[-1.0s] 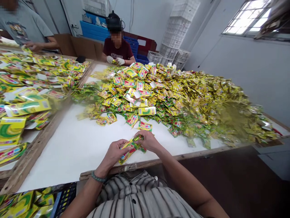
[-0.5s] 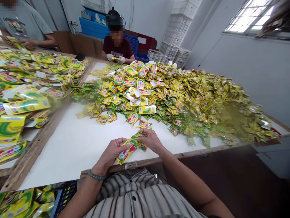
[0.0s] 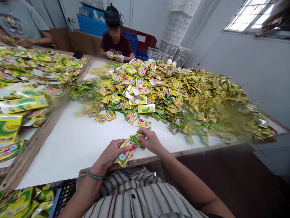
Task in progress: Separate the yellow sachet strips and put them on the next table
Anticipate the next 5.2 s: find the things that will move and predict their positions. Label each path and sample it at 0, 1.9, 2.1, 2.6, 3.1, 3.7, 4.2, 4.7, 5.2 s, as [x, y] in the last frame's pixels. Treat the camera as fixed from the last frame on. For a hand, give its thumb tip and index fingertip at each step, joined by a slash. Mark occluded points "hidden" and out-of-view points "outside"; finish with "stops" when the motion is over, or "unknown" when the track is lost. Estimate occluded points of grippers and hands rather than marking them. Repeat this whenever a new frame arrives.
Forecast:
yellow printed pouch: [144, 124] [144, 124] [144, 124] [144, 124] [144, 124] [144, 124] [144, 124] [147, 123] [135, 133]
bunch of yellow and green sachets: hidden hidden hidden hidden [120, 125] [129, 136] [160, 131] [161, 125] [141, 128]
left hand: [132, 147]/[134, 145] [71, 105]/[53, 98] [107, 113]/[104, 109] [110, 122]/[109, 122] [115, 121]/[114, 123] [129, 130]/[128, 130] [144, 134]/[138, 132] [141, 128]/[146, 124] [131, 128]/[126, 133]
right hand: [135, 138]/[136, 134] [135, 117]/[134, 117] [127, 113]/[125, 112] [124, 108]/[122, 107] [126, 120]/[126, 122] [134, 129]/[131, 131] [154, 133]/[157, 132] [158, 125]/[158, 125] [138, 126]/[140, 126]

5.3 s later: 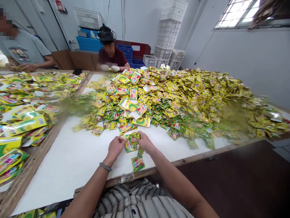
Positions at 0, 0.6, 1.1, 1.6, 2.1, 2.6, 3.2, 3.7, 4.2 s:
yellow printed pouch: [130, 144] [121, 152] [117, 163] [118, 158] [117, 163] stops
bunch of yellow and green sachets: [135, 137] [130, 135] [124, 146] [122, 146] [122, 150] [120, 150] [119, 153] [120, 152] [119, 155]
left hand: [128, 138]/[123, 141] [124, 146]/[124, 142] [123, 158]/[121, 152] [125, 156]/[123, 149] [124, 159]/[123, 154] [125, 158]/[123, 152] [125, 160]/[124, 151] [126, 160]/[125, 152] [124, 161]/[123, 155]
right hand: [131, 137]/[134, 136] [128, 136]/[128, 134] [123, 150]/[126, 149] [119, 145]/[123, 143] [121, 145]/[124, 145] [120, 148]/[122, 150] [122, 151]/[119, 152] [125, 152]/[122, 151] [118, 152]/[116, 154]

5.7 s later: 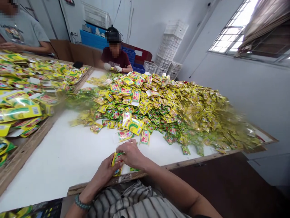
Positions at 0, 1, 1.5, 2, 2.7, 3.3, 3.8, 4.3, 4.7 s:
green sachet: hidden [133, 146] [139, 154] [124, 148] [127, 147] [125, 151] [125, 152] [130, 146] [137, 131]
yellow sachet: hidden [148, 121] [142, 147] [130, 145] [129, 145] [139, 149] [131, 149] [133, 144] [139, 129]
left hand: [123, 161]/[123, 158] [75, 122]/[60, 121] [131, 146]/[128, 146] [127, 152]/[121, 148] [131, 153]/[125, 152] [128, 149]/[126, 150] [127, 151]/[126, 153] [133, 144]/[126, 146] [128, 131]/[126, 135]
right hand: [120, 156]/[118, 156] [147, 121]/[148, 121] [138, 148]/[138, 144] [129, 147]/[128, 147] [130, 141]/[128, 145] [137, 151]/[142, 149] [128, 148]/[130, 147] [130, 142]/[129, 141] [135, 132]/[136, 129]

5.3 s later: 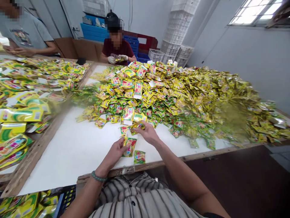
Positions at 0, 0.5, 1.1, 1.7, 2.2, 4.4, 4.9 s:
yellow printed pouch: [129, 147] [128, 152] [126, 154] [123, 157] hidden hidden hidden
green sachet: [135, 128] [134, 136] [130, 143] hidden hidden hidden hidden
yellow sachet: [137, 127] [136, 134] [131, 141] hidden hidden hidden hidden
left hand: [132, 144]/[132, 138] [131, 148]/[134, 143] [132, 150]/[132, 144] [131, 151]/[132, 147] unknown
right hand: [135, 129]/[135, 126] [131, 137]/[132, 133] [132, 141]/[133, 142] [123, 150]/[125, 152] [140, 155]/[139, 144] unknown

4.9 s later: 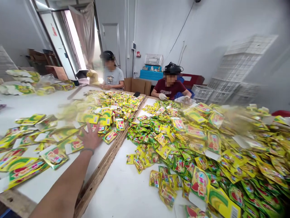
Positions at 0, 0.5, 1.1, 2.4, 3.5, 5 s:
yellow printed pouch: [195, 213] [195, 213] [195, 213] [196, 213] outside outside
left hand: [104, 134]/[99, 123] [112, 131]/[108, 125] [169, 197]/[166, 188] outside/[196, 203] outside outside

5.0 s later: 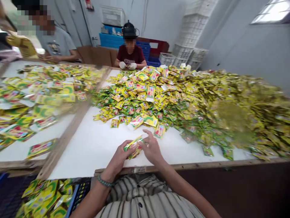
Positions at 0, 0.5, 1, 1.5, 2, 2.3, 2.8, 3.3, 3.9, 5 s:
yellow printed pouch: [160, 130] [160, 131] [146, 143] [143, 150] [141, 151] [142, 151] [141, 151] [146, 154] [144, 151] [137, 152]
green sachet: hidden hidden hidden [186, 135] [163, 139] [162, 141] [155, 139] [157, 141] [157, 138] hidden
yellow sachet: hidden hidden hidden hidden hidden hidden hidden hidden [169, 136] [146, 138]
right hand: [138, 141]/[141, 131] [159, 138]/[159, 133] [145, 144]/[147, 132] [188, 139]/[186, 136] [167, 140]/[163, 136] [164, 141]/[164, 139] [154, 142]/[158, 144] [172, 138]/[172, 134] [173, 140]/[173, 137] [147, 139]/[150, 144]

